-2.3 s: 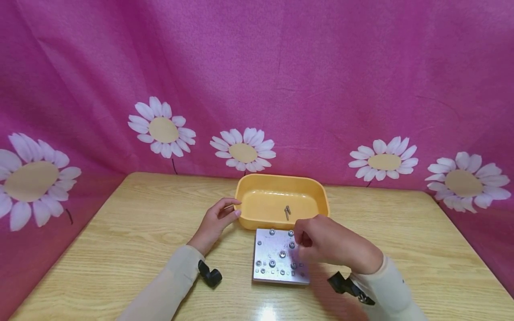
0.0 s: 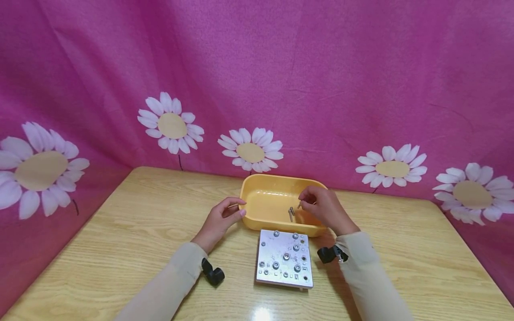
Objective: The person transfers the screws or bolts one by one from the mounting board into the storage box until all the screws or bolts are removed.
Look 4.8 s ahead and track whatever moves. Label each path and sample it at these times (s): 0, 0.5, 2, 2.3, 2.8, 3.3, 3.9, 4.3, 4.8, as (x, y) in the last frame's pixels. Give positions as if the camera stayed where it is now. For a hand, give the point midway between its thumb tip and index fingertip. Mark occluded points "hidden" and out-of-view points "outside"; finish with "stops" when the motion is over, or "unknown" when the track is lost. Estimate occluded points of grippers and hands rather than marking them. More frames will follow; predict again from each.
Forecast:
right hand: (301, 200) (300, 203) (299, 205) (300, 203) (303, 202) (300, 210) (297, 232) (292, 246) (287, 255)

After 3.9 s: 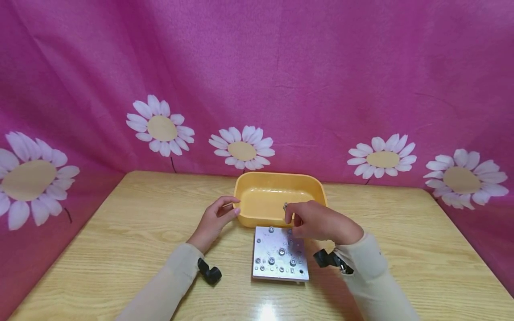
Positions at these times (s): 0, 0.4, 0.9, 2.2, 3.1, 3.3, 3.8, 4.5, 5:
thick socket-head bolt: (281, 251) (281, 251) (281, 251) (282, 250) (281, 250) (281, 250) (280, 247) (274, 229) (274, 209)
right hand: (291, 227) (286, 241) (283, 250) (282, 252) (282, 253) (283, 251) (284, 245) (281, 225) (281, 208)

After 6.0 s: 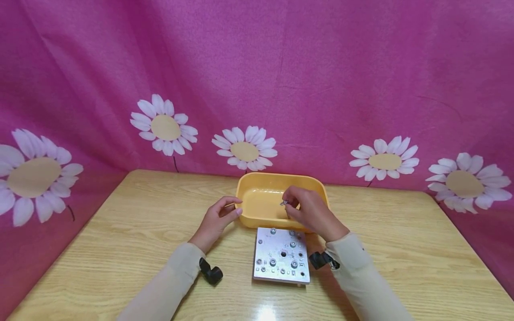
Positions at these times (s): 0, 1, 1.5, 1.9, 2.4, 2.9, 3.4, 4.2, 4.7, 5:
right hand: (287, 202) (287, 207) (287, 209) (286, 211) (285, 210) (286, 209) (295, 203) (299, 214) (293, 229) (288, 249)

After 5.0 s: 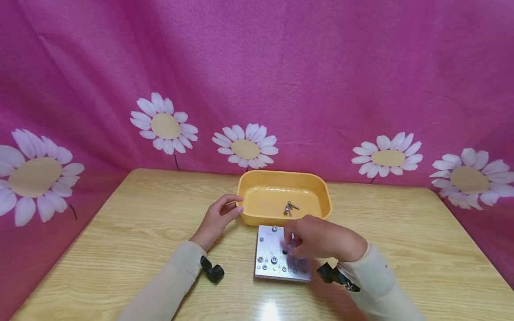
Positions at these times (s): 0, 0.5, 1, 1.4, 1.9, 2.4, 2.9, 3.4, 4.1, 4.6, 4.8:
small metal screw: (284, 269) (284, 269) (284, 269) hidden hidden hidden hidden hidden (289, 225) (288, 209) (289, 202)
right hand: (289, 247) (285, 264) (286, 266) (286, 266) (284, 267) (285, 263) (287, 259) (286, 249) (290, 223) (291, 207) (292, 201)

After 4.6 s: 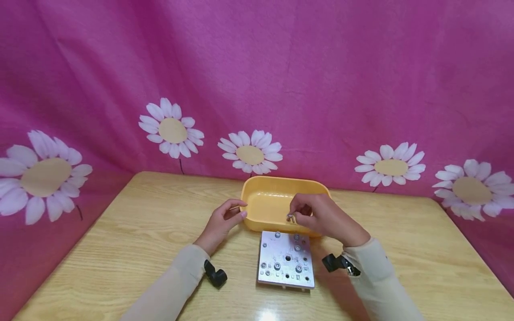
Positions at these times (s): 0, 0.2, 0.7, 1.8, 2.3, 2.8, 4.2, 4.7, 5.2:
right hand: (295, 214) (295, 208) (294, 203) (293, 205) stops

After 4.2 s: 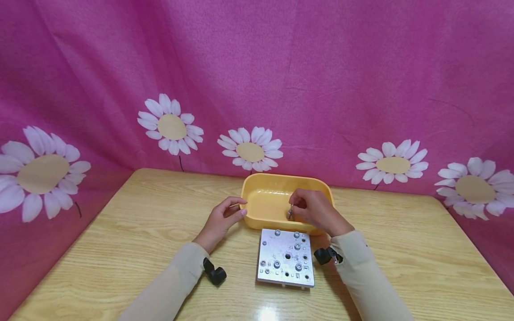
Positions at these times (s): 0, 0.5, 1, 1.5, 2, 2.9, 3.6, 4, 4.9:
right hand: (293, 205) (292, 205) (292, 206) (292, 206) (292, 207) (292, 205) (291, 205) (284, 209) (274, 243)

